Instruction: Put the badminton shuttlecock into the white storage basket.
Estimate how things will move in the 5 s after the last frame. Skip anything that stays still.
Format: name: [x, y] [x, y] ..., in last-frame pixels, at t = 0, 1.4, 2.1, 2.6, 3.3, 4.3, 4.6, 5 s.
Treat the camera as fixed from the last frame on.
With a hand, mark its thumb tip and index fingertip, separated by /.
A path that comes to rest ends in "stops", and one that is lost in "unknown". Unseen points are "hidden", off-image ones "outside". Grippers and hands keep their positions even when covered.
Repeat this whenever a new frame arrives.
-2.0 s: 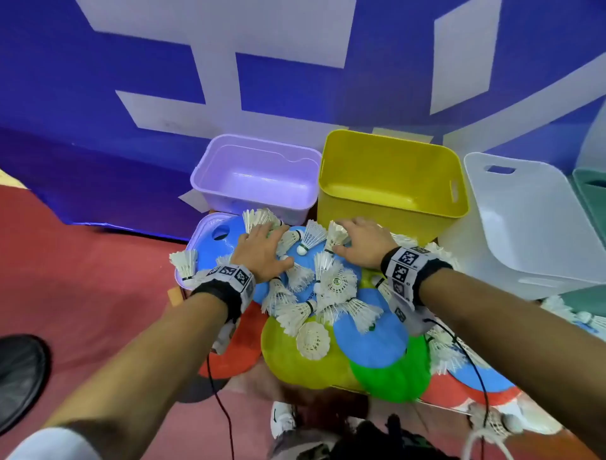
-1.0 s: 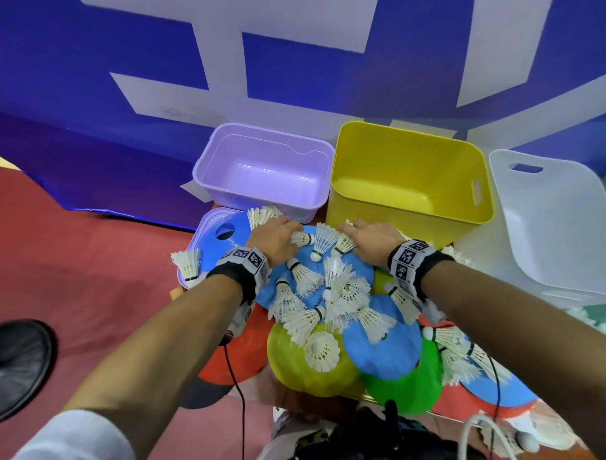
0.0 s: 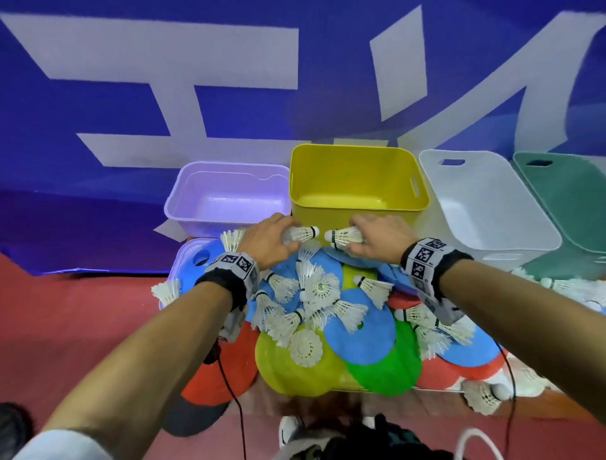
white feather shuttlecock: [303, 233] [487, 244] hidden hidden hidden hidden hidden hidden
white feather shuttlecock: [344, 236] [510, 246] hidden hidden hidden hidden hidden hidden
white feather shuttlecock: hidden hidden hidden hidden hidden [261, 268] [261, 253] [277, 249]
white feather shuttlecock: [321, 287] [321, 287] [321, 287] [321, 287] [321, 287] [322, 271] [322, 263] [335, 247]
left hand: [301, 240]/[299, 222] [480, 217]/[470, 192] [381, 218]/[373, 197] [273, 266]/[262, 242] [270, 291]/[264, 263] [263, 269]/[259, 247] [264, 256]/[258, 237] [276, 238]/[282, 220]
right hand: [345, 243]/[353, 226] [514, 219]/[517, 198] [420, 219]/[417, 194] [306, 256]/[300, 231] [321, 308]/[307, 265] [320, 284]/[308, 250] [316, 274]/[312, 243] [327, 257]/[327, 226]

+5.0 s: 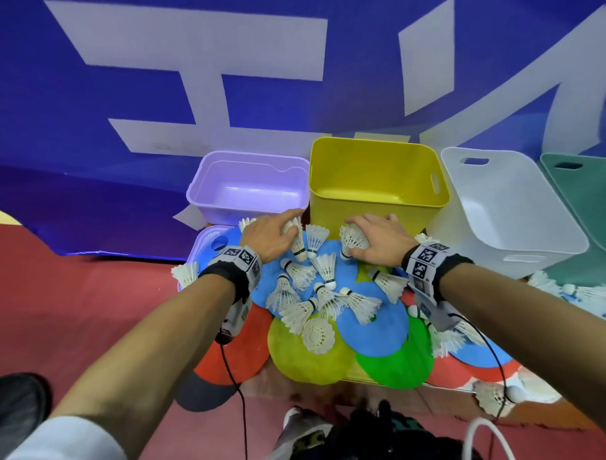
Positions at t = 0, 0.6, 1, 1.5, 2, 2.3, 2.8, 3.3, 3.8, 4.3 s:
white feather shuttlecock: [295, 237] [378, 207] [459, 197] [501, 239] hidden hidden hidden hidden hidden hidden
white feather shuttlecock: [352, 238] [431, 209] [520, 200] [537, 238] hidden hidden hidden hidden hidden hidden
left hand: [295, 226]/[301, 209] [384, 214]/[381, 194] [464, 202]/[463, 180] [501, 209]/[493, 176] [422, 217]/[414, 189] [348, 227]/[336, 199] [262, 260]/[255, 232] [265, 256]/[253, 225] [259, 243]/[245, 211] [258, 239]/[250, 220]
right hand: [344, 248]/[346, 217] [424, 218]/[429, 189] [512, 209]/[522, 182] [538, 215]/[550, 183] [460, 216]/[462, 182] [382, 223]/[379, 192] [306, 257]/[298, 226] [302, 268]/[298, 234] [286, 270]/[282, 246] [292, 271]/[285, 252]

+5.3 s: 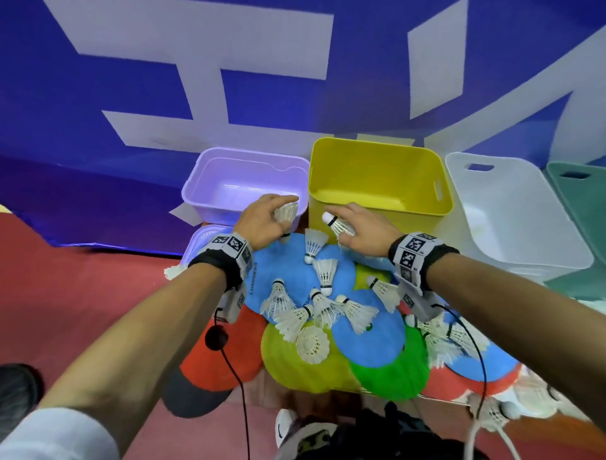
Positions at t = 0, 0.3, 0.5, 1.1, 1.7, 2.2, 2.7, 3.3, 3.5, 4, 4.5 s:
white feather shuttlecock: [286, 216] [344, 211] [402, 210] [502, 248] hidden hidden hidden hidden hidden hidden hidden
white feather shuttlecock: [338, 226] [404, 216] [469, 213] [522, 247] hidden hidden hidden hidden hidden hidden hidden
white feather shuttlecock: [294, 322] [294, 322] [294, 322] [294, 322] [294, 322] [294, 322] [294, 322] [303, 302] [305, 299] [307, 290] [318, 271]
white feather shuttlecock: [357, 313] [357, 313] [357, 313] [357, 313] [357, 313] [357, 313] [357, 313] [353, 301] [353, 302] [352, 297] [362, 281]
left hand: [288, 226]/[295, 201] [351, 214]/[354, 188] [412, 217]/[411, 190] [505, 232]/[501, 197] [405, 261]/[401, 228] [326, 320]/[323, 282] [305, 325]/[304, 293] [303, 304]/[306, 290] [305, 302]/[310, 285] [309, 295]/[307, 280] [322, 281]/[315, 264]
right hand: [337, 234]/[327, 204] [402, 227]/[397, 195] [462, 227]/[469, 196] [544, 241]/[560, 212] [452, 263]/[452, 231] [365, 312]/[367, 276] [340, 328]/[342, 290] [356, 315]/[352, 281] [350, 317]/[352, 285] [353, 311]/[351, 281] [358, 298]/[362, 262]

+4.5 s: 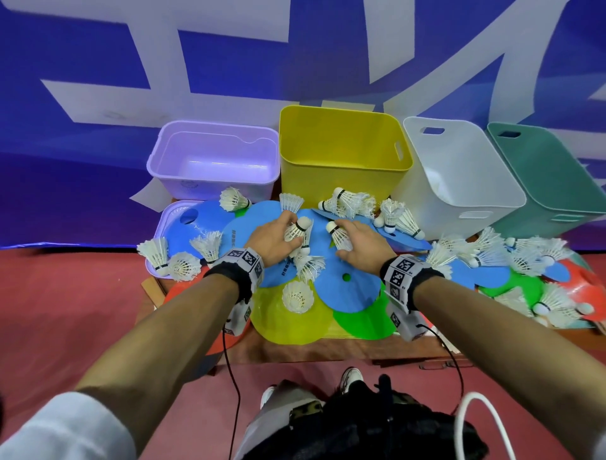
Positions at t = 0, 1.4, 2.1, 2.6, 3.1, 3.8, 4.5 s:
white feather shuttlecock: [297, 229] [413, 174] [434, 161] hidden hidden hidden hidden
white feather shuttlecock: [339, 236] [453, 176] [453, 185] hidden hidden hidden hidden
white feather shuttlecock: [154, 253] [154, 253] [154, 253] [154, 253] [154, 253] [154, 253] [162, 244]
left hand: [302, 238]/[293, 224] [417, 180]/[414, 165] [423, 188]/[412, 159] [301, 207]/[285, 179] [193, 261]/[175, 232] [174, 248]/[155, 227] [160, 248]/[166, 239]
right hand: [337, 251]/[337, 218] [449, 184]/[453, 161] [459, 186]/[466, 161] [334, 193]/[332, 162] [233, 252]/[221, 214] [210, 255]/[196, 222] [207, 241]/[204, 235]

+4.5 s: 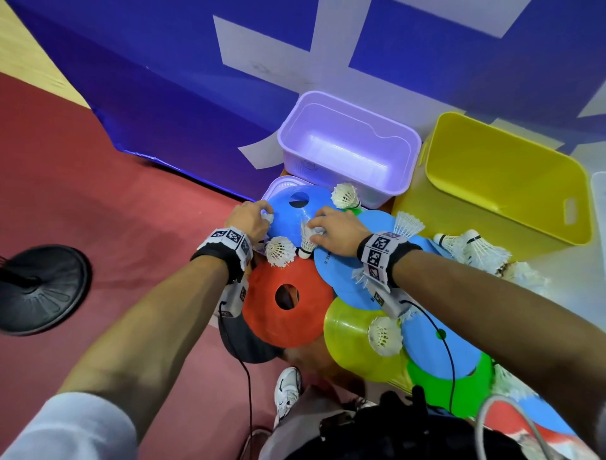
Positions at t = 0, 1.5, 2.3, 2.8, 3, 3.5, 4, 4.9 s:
white feather shuttlecock: [266, 217] [360, 249] [362, 235] [504, 237] [591, 260] outside outside hidden
white feather shuttlecock: [310, 238] [416, 261] [419, 253] [569, 260] outside outside outside hidden
left hand: [263, 221]/[270, 213] [356, 248]/[371, 230] [365, 239]/[371, 221] [500, 250]/[515, 223] [589, 272]/[604, 245] outside outside [400, 288]/[398, 253]
right hand: [311, 235]/[308, 225] [412, 266]/[420, 231] [412, 256]/[420, 228] [559, 264]/[579, 238] outside outside outside [453, 286]/[454, 251]

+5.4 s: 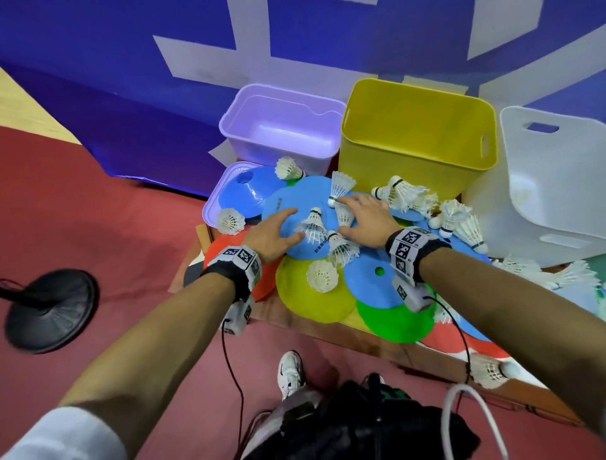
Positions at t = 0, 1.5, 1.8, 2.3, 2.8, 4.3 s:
white feather shuttlecock: [312, 226] [292, 212] [292, 211] [310, 191] [410, 184] [545, 198]
white feather shuttlecock: [344, 215] [325, 208] [326, 209] [344, 188] [457, 183] [572, 208]
left hand: [304, 233]/[295, 209] [296, 226]/[292, 204] [294, 220]/[289, 202] [316, 200]/[311, 184] [417, 199]/[410, 180] [558, 215]/[546, 184]
right hand: [337, 226]/[338, 197] [327, 213]/[327, 187] [328, 212]/[329, 194] [345, 193]/[351, 178] [458, 192]/[463, 175] [578, 228]/[600, 199]

